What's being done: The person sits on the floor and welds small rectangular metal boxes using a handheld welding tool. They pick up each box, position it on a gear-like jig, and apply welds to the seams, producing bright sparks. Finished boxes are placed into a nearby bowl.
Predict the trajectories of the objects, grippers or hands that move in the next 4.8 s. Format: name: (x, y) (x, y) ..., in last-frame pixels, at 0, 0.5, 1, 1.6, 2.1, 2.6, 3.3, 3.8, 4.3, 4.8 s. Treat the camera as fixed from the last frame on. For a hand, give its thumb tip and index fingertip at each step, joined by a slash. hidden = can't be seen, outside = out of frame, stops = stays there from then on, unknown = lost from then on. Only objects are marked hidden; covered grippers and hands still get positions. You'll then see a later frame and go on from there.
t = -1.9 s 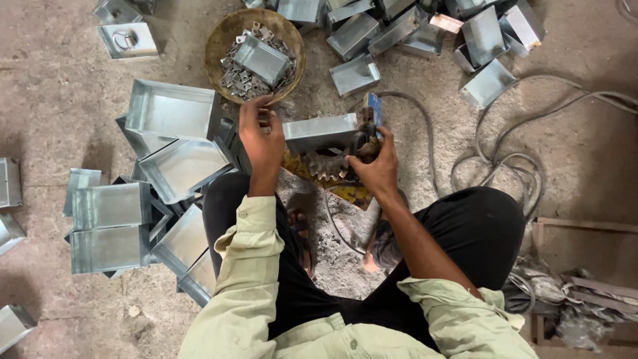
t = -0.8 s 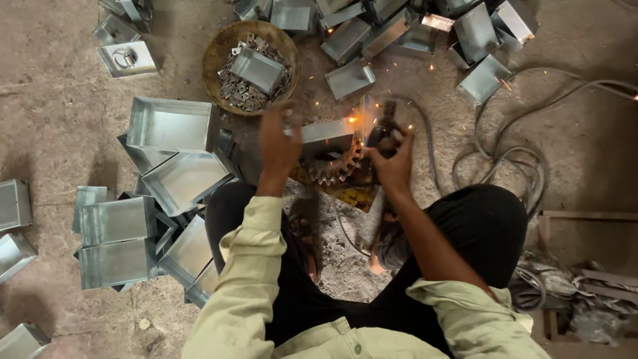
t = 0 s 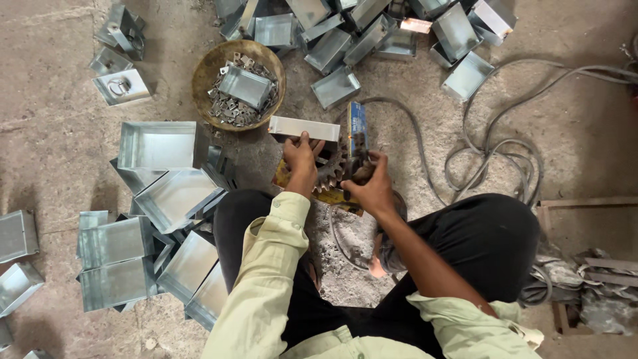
rectangular sheet-metal box: (304, 132) (305, 131) (306, 131) (305, 136) (304, 141) (315, 143) (322, 150) (308, 156) stops
black welding electrode holder: (360, 163) (349, 156) (349, 156) (362, 150) (374, 144) (371, 147) (357, 157) (354, 156) (354, 156) (366, 145)
left hand: (304, 132)/(303, 134) (303, 133)/(308, 135) (305, 133)/(310, 136) (304, 133)/(308, 135) (303, 127)/(308, 133) (307, 152)/(312, 139) (303, 140)/(308, 120) (256, 137)/(260, 118) (263, 132)/(268, 117) (275, 128)/(273, 115)
right hand: (343, 183)/(372, 152) (332, 179)/(359, 146) (334, 178)/(360, 146) (337, 175)/(362, 146) (356, 162)/(384, 140) (355, 164)/(385, 138) (344, 174)/(365, 145) (344, 173)/(362, 144) (341, 175)/(358, 144) (354, 163)/(375, 139)

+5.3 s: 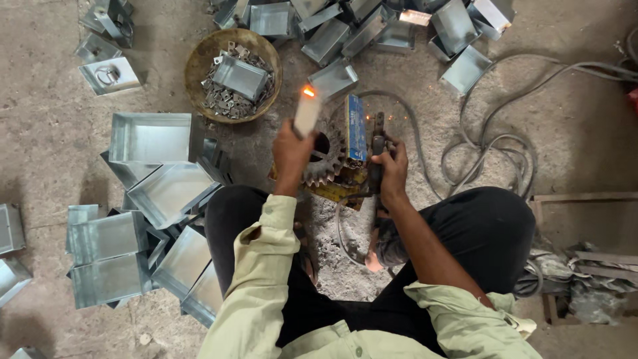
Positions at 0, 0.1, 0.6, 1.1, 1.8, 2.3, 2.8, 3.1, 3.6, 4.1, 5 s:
rectangular sheet-metal box: (307, 113) (299, 123) (299, 130) (301, 130) (295, 129) (303, 130) (299, 150) (266, 127) hidden hidden hidden
black welding electrode holder: (378, 150) (378, 150) (352, 150) (350, 146) (357, 155) (370, 141) (384, 142) (386, 140) (388, 149) (398, 144) (411, 149)
left hand: (313, 132)/(299, 125) (298, 123)/(293, 118) (299, 132)/(299, 131) (302, 131)/(305, 133) (305, 129)/(306, 134) (304, 129)/(306, 133) (300, 134)/(303, 138) (261, 120)/(260, 121) (254, 155)/(250, 143) (359, 180)/(356, 178) (346, 238)/(343, 238)
right hand: (377, 158)/(384, 136) (378, 158)/(383, 136) (339, 171)/(362, 138) (339, 168)/(359, 138) (340, 164)/(357, 140) (356, 155)/(379, 133) (372, 151)/(395, 132) (376, 147)/(397, 131) (384, 138)/(390, 138) (388, 159)/(404, 139) (405, 151)/(409, 140)

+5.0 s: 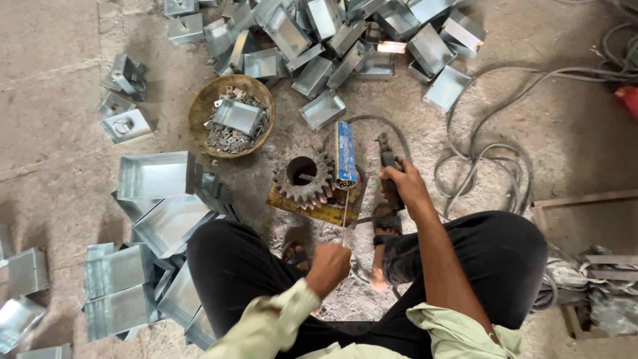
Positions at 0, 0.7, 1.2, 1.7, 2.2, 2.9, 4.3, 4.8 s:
black welding electrode holder: (391, 170) (400, 162) (372, 162) (390, 153) (370, 165) (371, 161) (403, 228) (369, 229)
thin welding rod: (346, 217) (322, 292) (340, 230) (300, 173) (291, 167) (281, 167) (359, 189) (336, 201)
left hand: (342, 261)/(339, 262) (288, 216)/(299, 218) (345, 203)/(350, 188) (302, 174)/(305, 165) (296, 167)/(293, 161) (293, 164)/(290, 158) (211, 153)/(204, 146) (205, 158)/(204, 151)
right hand: (385, 172)/(390, 162) (395, 162)/(388, 163) (361, 179)/(380, 155) (372, 165)/(385, 153) (366, 176)/(365, 167) (362, 177)/(368, 169) (388, 248)/(412, 215) (366, 248)/(377, 208)

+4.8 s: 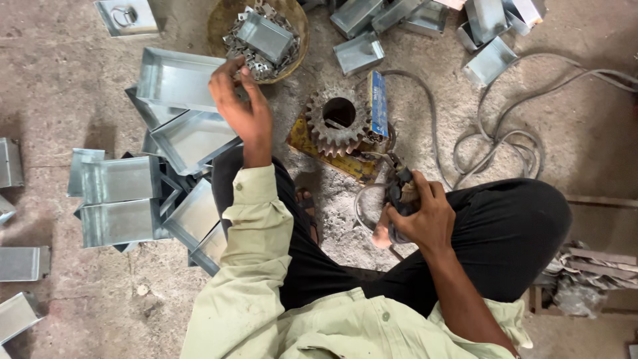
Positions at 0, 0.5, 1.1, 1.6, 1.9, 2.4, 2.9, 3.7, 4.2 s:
black welding electrode holder: (401, 189) (399, 189) (403, 185) (393, 201) (405, 190) (431, 180) (398, 182) (398, 182) (409, 176)
thin welding rod: (371, 154) (368, 156) hidden hidden hidden (400, 145) (376, 153) (377, 149) (383, 147)
left hand: (244, 68)/(243, 60) (266, 70)/(265, 60) outside outside (339, 188)/(340, 174) (306, 125)/(304, 116) (310, 125)/(309, 117) stops
right hand: (392, 208)/(414, 170) (389, 207)/(410, 171) (393, 204)/(421, 173) (383, 224)/(392, 184) (396, 213)/(418, 177) (412, 199)/(443, 169) (387, 203)/(405, 166) (387, 201)/(407, 165) (396, 193)/(422, 161)

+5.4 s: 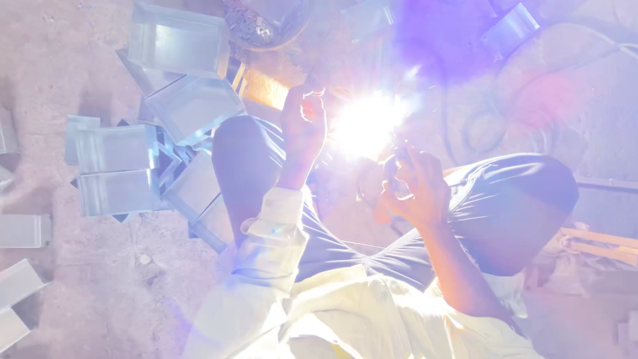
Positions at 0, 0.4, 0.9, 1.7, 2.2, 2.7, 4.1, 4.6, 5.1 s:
black welding electrode holder: (401, 172) (400, 169) (465, 155) (521, 149) (515, 128) (483, 170) (480, 153) (480, 157) (486, 152)
thin welding rod: hidden hidden hidden (521, 76) (486, 40) (450, 86) (448, 89) (443, 83) (454, 91)
rectangular sheet-metal box: (178, 40) (178, 40) (178, 40) (206, 49) (334, 71) (341, 65) stops
left hand: (318, 101)/(316, 87) (318, 98)/(317, 86) (317, 99)/(313, 85) (202, 71)/(205, 51) (326, 86)/(332, 53) (325, 79)/(332, 40) (305, 35)/(301, 8) (304, 35)/(300, 9) (303, 42)/(290, 3)
right hand: (387, 183)/(411, 145) (387, 181)/(408, 145) (423, 171)/(452, 154) (522, 147)/(527, 139) (464, 149)/(548, 120) (449, 179)/(502, 151) (444, 167)/(487, 136) (447, 166)/(495, 136) (451, 170)/(501, 139)

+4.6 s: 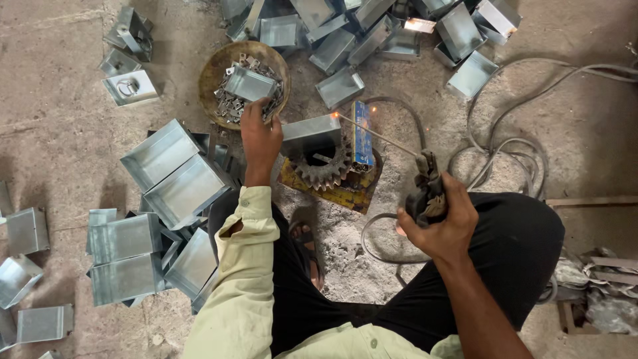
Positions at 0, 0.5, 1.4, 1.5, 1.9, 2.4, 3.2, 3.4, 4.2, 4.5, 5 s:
black welding electrode holder: (429, 192) (433, 187) (440, 190) (436, 191) (433, 190) (436, 189) (457, 193) (449, 191) (426, 202) (428, 207) (437, 193)
thin welding rod: (379, 136) (390, 140) (392, 131) (390, 134) (387, 135) (398, 133) (416, 129) (405, 127) (377, 145) (380, 150) (386, 139)
rectangular sheet-metal box: (311, 134) (311, 134) (311, 134) (311, 134) (311, 134) (311, 126) (311, 115) (291, 112) (298, 124) (298, 130) (299, 124)
left hand: (275, 116)/(267, 99) (277, 121)/(261, 96) (260, 116)/(246, 94) (256, 113)/(241, 93) (257, 113)/(242, 94) (258, 112)/(243, 92) (315, 137)/(297, 122) (291, 120)/(290, 120) (299, 127)/(302, 128) (300, 132)/(303, 135) (299, 126)/(300, 130)
right hand: (402, 205)/(435, 171) (408, 208)/(441, 173) (413, 206)/(450, 173) (411, 206)/(445, 173) (408, 205)/(442, 174) (410, 204)/(439, 176) (428, 205)/(469, 177) (419, 203)/(460, 174) (404, 217)/(436, 182) (404, 221)/(440, 186) (411, 211)/(447, 176)

